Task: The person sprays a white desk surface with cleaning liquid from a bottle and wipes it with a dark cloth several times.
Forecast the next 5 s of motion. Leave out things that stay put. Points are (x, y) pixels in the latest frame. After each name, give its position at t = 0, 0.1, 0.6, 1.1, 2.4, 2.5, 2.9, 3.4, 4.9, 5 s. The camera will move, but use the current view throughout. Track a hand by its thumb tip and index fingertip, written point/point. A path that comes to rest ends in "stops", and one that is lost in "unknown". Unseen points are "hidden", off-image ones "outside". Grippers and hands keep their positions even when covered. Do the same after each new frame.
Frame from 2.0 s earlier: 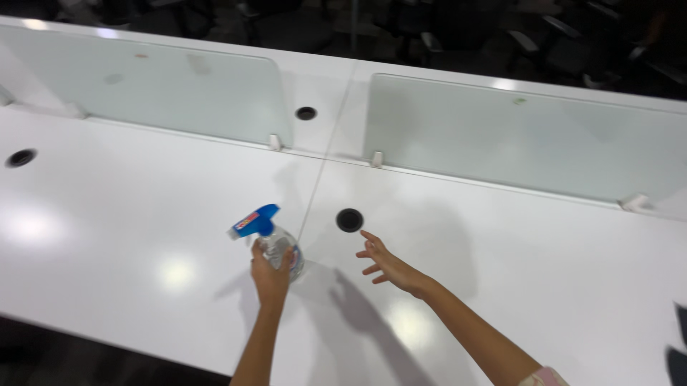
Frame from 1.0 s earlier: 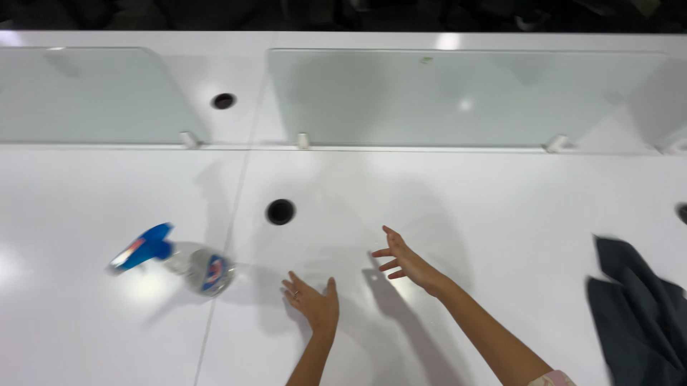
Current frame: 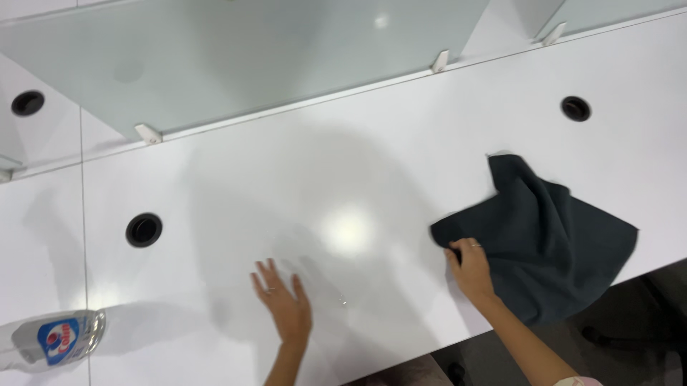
dark cloth: (537, 241) (526, 244) (445, 264) (423, 249) (349, 193) (364, 195) (436, 214) (387, 209) (427, 203) (431, 215)
left hand: (297, 274)/(268, 259) (270, 278)/(240, 268) (234, 245)/(209, 232) (234, 200)/(227, 179) (262, 216)/(250, 196) (260, 217)/(248, 197) (256, 219)/(243, 200) (278, 217)/(265, 198) (288, 213)/(283, 192) (281, 217)/(276, 196)
right hand: (447, 251)/(454, 246) (429, 261)/(433, 257) (359, 312)/(344, 294) (335, 285)/(324, 261) (310, 170)/(309, 144) (326, 169)/(325, 143) (408, 155)/(414, 131) (332, 162)/(339, 136) (370, 159)/(375, 134) (387, 165)/(393, 141)

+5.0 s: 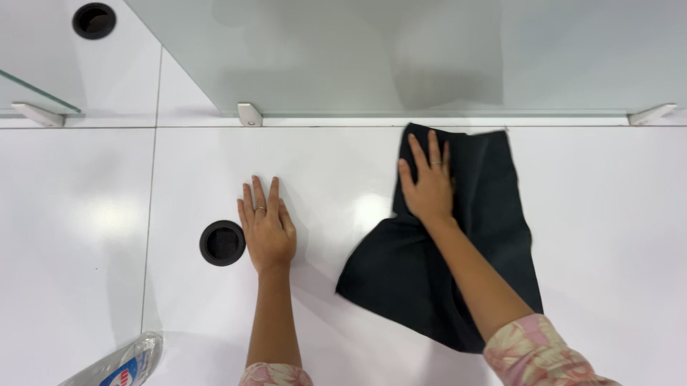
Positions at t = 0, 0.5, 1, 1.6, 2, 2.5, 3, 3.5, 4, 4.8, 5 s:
dark cloth: (451, 241) (466, 241) (417, 267) (442, 314) (491, 294) (478, 297) (424, 275) (431, 264) (431, 318) (503, 301) (480, 306)
left hand: (277, 203)/(275, 180) (267, 207)/(262, 183) (276, 211)/(267, 185) (280, 212)/(272, 187) (274, 201)/(269, 178) (276, 201)/(270, 179) (281, 197)/(274, 175) (281, 177)/(278, 156) (295, 290)/(290, 265) (285, 294)/(278, 270) (283, 301)/(277, 277)
right hand: (401, 165)/(411, 140) (422, 159)/(444, 137) (310, 231)/(312, 200) (332, 293)/(335, 261) (429, 250)/(440, 221) (368, 300)/(373, 268) (312, 238)/(311, 208) (319, 257)/(319, 227) (328, 344)/(327, 310) (448, 285)/(460, 258) (398, 266)/(409, 239)

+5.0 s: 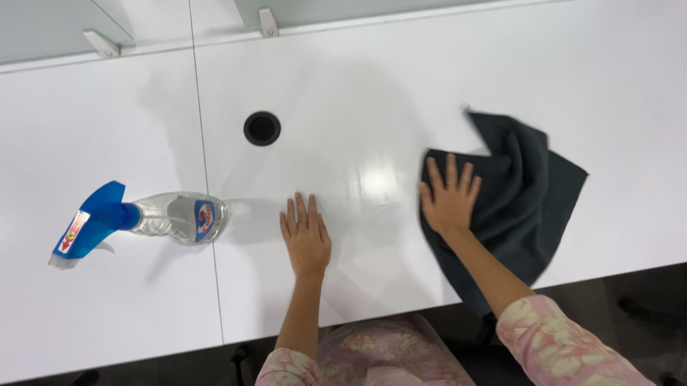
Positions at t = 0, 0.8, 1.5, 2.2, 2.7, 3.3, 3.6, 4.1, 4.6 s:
clear spray bottle with blue trigger: (155, 217) (155, 217) (155, 217) (155, 217) (155, 217) (221, 205) (277, 199) (370, 196) (429, 157)
dark cloth: (502, 204) (490, 247) (519, 225) (490, 250) (547, 214) outside stops
left hand: (318, 218)/(311, 197) (330, 222)/(324, 202) (311, 227)/(305, 206) (304, 227)/(300, 206) (298, 238)/(281, 225) (267, 211)/(204, 207) (296, 217)/(276, 196) (357, 211)/(347, 173) (290, 180)/(265, 166)
right hand: (421, 185)/(431, 160) (411, 292)/(410, 263) (446, 211)/(456, 186) (387, 276)/(385, 247) (489, 219)/(495, 193) (345, 220)/(349, 162) (312, 243)/(303, 153) (347, 219)/(339, 185) (407, 135)/(419, 114)

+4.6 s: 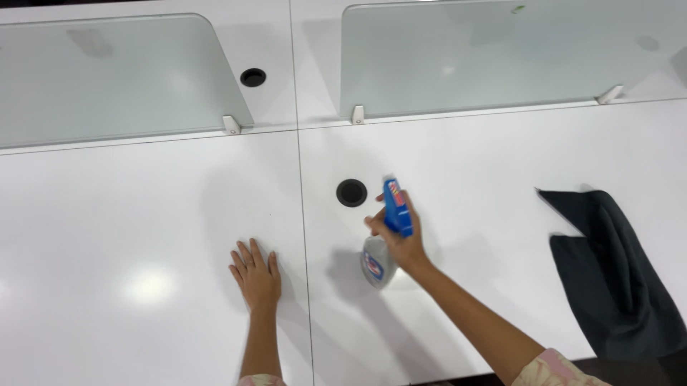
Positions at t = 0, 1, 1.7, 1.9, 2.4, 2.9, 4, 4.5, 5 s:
clear spray bottle with blue trigger: (386, 238) (440, 260) outside (504, 380) (348, 309) (224, 282) (246, 263) stops
dark cloth: (614, 274) (614, 274) (614, 274) (614, 274) (614, 274) (614, 274) (614, 274) (609, 245) (596, 236)
left hand: (271, 253)/(249, 240) (289, 250)/(268, 236) (299, 249)/(279, 231) (300, 256)/(279, 237) (253, 247)/(221, 219) (223, 258)/(182, 218) (347, 229)/(324, 202) (402, 215)/(385, 186) (361, 213)/(343, 197)
right hand: (367, 218)/(378, 200) (407, 232)/(405, 222) (454, 347)/(451, 337) (455, 334)/(450, 321) (322, 286)/(323, 258) (209, 254)/(223, 217) (383, 223)/(390, 196) (518, 228)/(534, 213) (493, 227)/(495, 221)

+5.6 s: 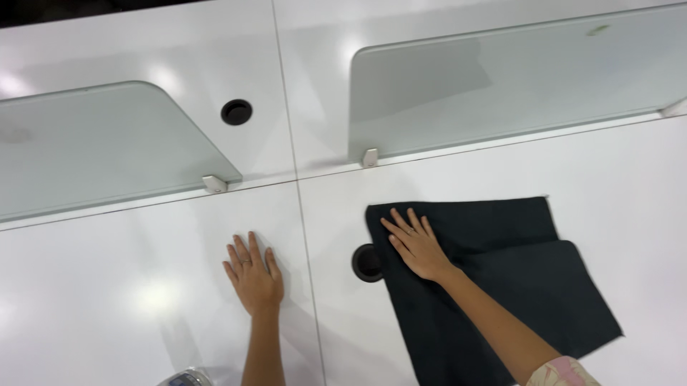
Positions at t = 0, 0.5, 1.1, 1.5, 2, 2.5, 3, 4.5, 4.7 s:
dark cloth: (492, 287) (437, 273) (411, 263) (463, 263) (465, 277) (458, 311) (457, 330) (452, 298) (447, 317)
left hand: (269, 251)/(250, 234) (288, 261)/(271, 244) (289, 264)/(273, 247) (289, 264)/(271, 247) (295, 264)/(277, 247) (299, 260)/(281, 243) (298, 255)/(279, 238) (307, 294)/(295, 274) (309, 291)/(297, 272)
right hand: (390, 237)/(383, 218) (348, 235)/(341, 210) (317, 216)/(323, 188) (406, 224)/(402, 198) (370, 269)/(369, 241) (355, 317)/(346, 289) (363, 376)/(352, 342) (400, 239)/(405, 214) (382, 287)/(381, 259)

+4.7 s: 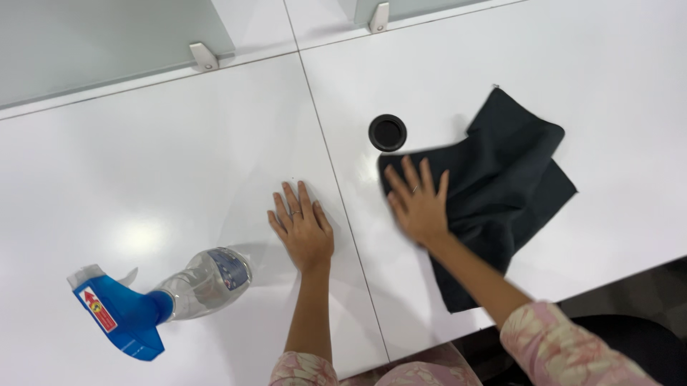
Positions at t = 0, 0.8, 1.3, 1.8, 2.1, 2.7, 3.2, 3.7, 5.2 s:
clear spray bottle with blue trigger: (180, 295) (180, 295) (180, 295) (180, 295) (180, 295) (180, 295) (180, 295) (180, 295) (360, 249)
dark cloth: (485, 195) (470, 251) (442, 247) (451, 242) (503, 221) (478, 208) (436, 251) (495, 249) (604, 222)
left hand: (315, 203)/(300, 184) (321, 198)/(304, 179) (300, 193)/(290, 174) (283, 213)/(276, 191) (275, 214)/(267, 193) (275, 217)/(268, 196) (277, 216)/(270, 195) (268, 230)/(272, 213) (371, 228)/(334, 195)
right hand: (390, 197)/(389, 168) (378, 246)/(373, 217) (347, 253)/(343, 223) (377, 298)/(372, 267) (459, 245)/(464, 215) (389, 196)/(395, 170) (331, 294)/(326, 262) (429, 283)/(427, 251) (308, 195)/(311, 157)

